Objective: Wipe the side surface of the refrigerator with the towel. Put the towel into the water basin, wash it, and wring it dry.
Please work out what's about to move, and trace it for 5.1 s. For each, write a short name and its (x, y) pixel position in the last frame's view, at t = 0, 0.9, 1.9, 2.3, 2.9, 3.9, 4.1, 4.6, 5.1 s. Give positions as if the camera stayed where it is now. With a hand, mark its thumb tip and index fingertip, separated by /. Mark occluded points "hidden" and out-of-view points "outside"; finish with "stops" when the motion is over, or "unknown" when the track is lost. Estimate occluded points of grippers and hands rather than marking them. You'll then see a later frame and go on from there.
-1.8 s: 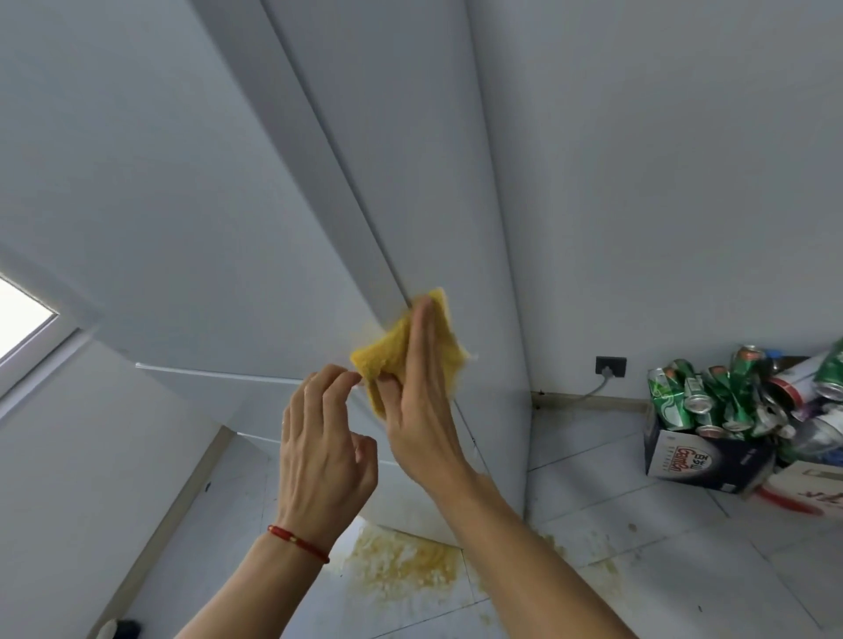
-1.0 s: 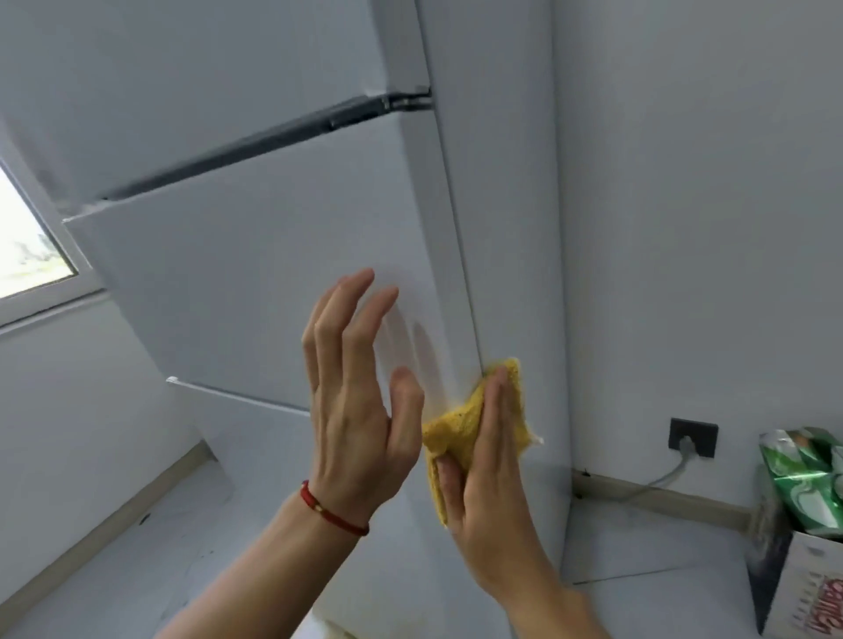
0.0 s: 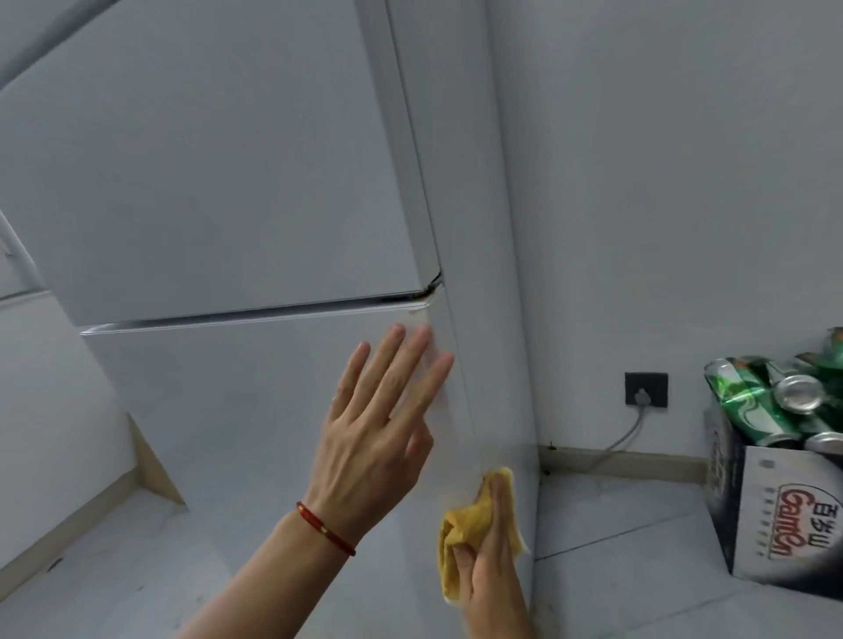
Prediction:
yellow towel with white trim: (477, 527) (499, 625) outside (500, 626) (492, 587) outside outside hidden hidden
left hand: (401, 402)/(433, 344) (435, 516)/(495, 471) outside outside outside outside outside unknown
right hand: (449, 532)/(492, 472) (475, 622)/(509, 567) outside/(524, 609) unknown

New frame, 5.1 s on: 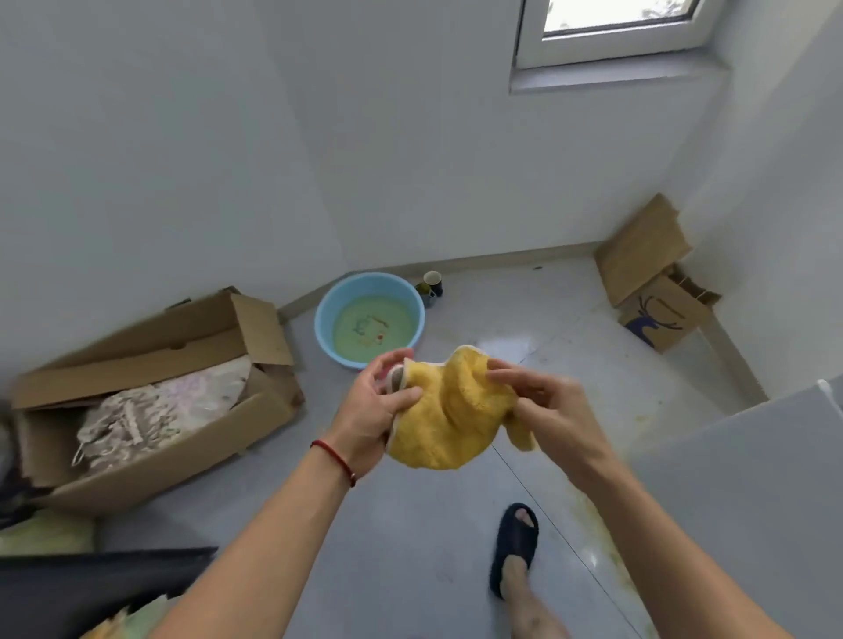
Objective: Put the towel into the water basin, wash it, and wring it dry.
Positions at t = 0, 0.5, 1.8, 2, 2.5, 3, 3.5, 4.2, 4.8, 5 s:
yellow towel with white trim: (450, 410) (372, 310) (374, 330) (369, 324) (373, 331) (371, 321) (371, 330) (373, 311) (340, 238) (325, 222)
left hand: (422, 400)/(414, 360) (316, 323)/(315, 298) (361, 329)/(353, 334) (359, 327)/(357, 336) (359, 330)/(360, 336) (357, 321)/(371, 330) (354, 326)/(363, 334) (362, 297)/(364, 301) (337, 233)/(334, 219) (319, 234)/(320, 230)
right hand: (521, 402)/(492, 374) (399, 268)/(395, 275) (378, 318)/(385, 310) (370, 318)/(374, 320) (373, 317)/(381, 317) (357, 314)/(366, 322) (376, 319)/(377, 320) (375, 304)/(380, 311) (349, 257)/(350, 242) (343, 231)/(328, 213)

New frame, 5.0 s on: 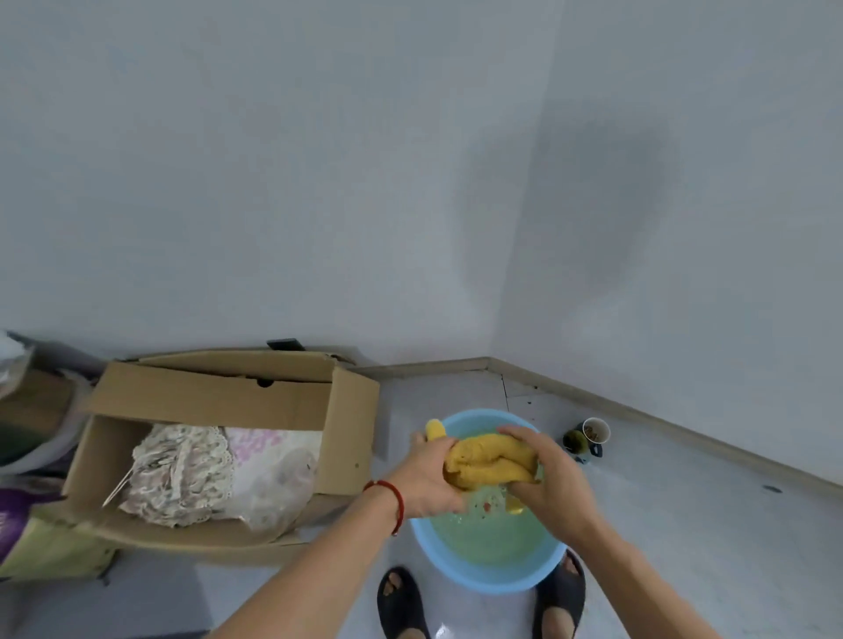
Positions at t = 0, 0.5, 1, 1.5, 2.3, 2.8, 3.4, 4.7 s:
yellow towel with white trim: (487, 461) (534, 480) (528, 516) (550, 527) (600, 553) (550, 504) (546, 483) (589, 498)
left hand: (466, 511)/(472, 473) (524, 509)/(539, 461) (506, 482)/(512, 473) (530, 556)/(523, 536) (582, 475)/(581, 489) (524, 496)/(533, 480) (552, 535)/(546, 524) (587, 500)/(599, 445)
right hand: (510, 490)/(499, 439) (587, 474)/(532, 456) (510, 553)/(519, 543) (531, 510)/(534, 485) (637, 525)/(506, 504) (549, 547)/(555, 540) (570, 486)/(565, 470) (589, 510)/(578, 504)

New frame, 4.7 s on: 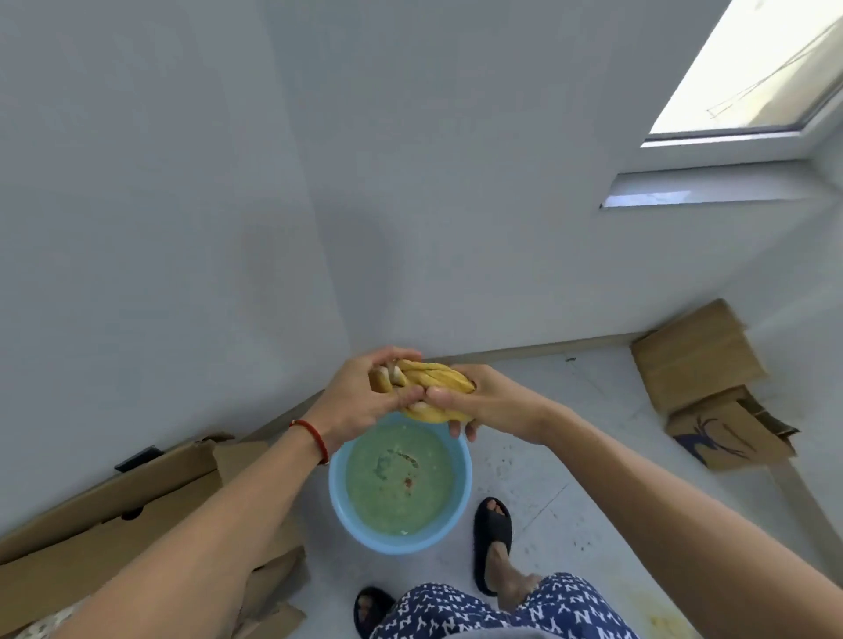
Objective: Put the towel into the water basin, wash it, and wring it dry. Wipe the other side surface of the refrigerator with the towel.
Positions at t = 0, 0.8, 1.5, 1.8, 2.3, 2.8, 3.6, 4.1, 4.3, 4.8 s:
yellow towel with white trim: (424, 389) outside outside outside outside outside outside hidden hidden hidden
left hand: (424, 390)/(419, 360) outside outside outside outside outside outside unknown
right hand: (423, 392)/(421, 396) outside outside outside outside outside outside unknown

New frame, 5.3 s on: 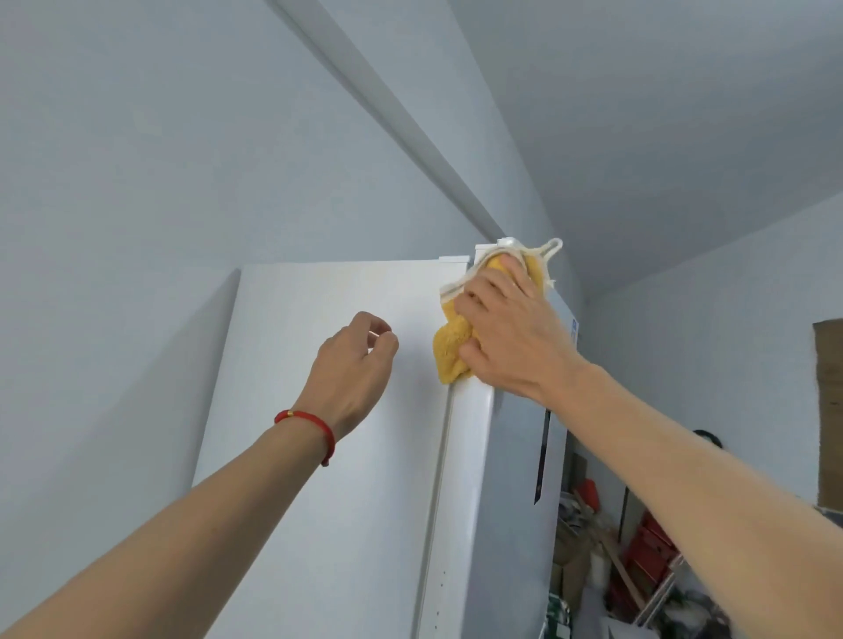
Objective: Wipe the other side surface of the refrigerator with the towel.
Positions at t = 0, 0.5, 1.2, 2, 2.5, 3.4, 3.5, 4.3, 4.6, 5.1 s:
yellow towel with white trim: (485, 303) (465, 464) (438, 623) outside outside outside outside outside outside outside
left hand: (384, 330)/(393, 331) (354, 472)/(366, 454) outside/(310, 628) outside outside outside outside outside outside outside
right hand: (475, 337)/(480, 317) (468, 496)/(462, 460) outside/(441, 628) outside outside outside outside outside outside outside

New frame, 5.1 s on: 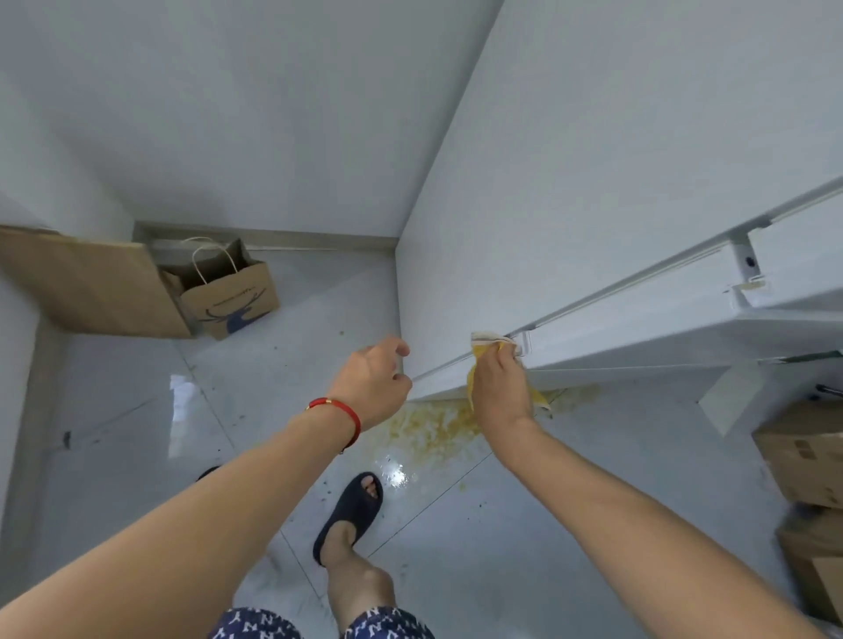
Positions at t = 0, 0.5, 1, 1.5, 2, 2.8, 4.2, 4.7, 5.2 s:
yellow towel with white trim: (493, 358) (511, 354) (512, 363) (456, 383) (454, 366) (415, 390) (426, 388) (417, 392) (523, 349)
left hand: (395, 372)/(404, 350) (394, 369)/(404, 366) (374, 400)/(382, 391) (384, 404)/(400, 379) (378, 426)/(393, 381) (365, 420)/(374, 390) (349, 422)/(358, 396) (352, 424)/(365, 402) (396, 392)/(406, 344)
right hand: (493, 386)/(501, 359) (483, 387)/(499, 358) (488, 382)/(488, 357) (449, 409)/(445, 376) (451, 405)/(434, 367) (410, 409)/(410, 399) (419, 411)/(419, 398) (410, 412)/(407, 395) (504, 387)/(497, 348)

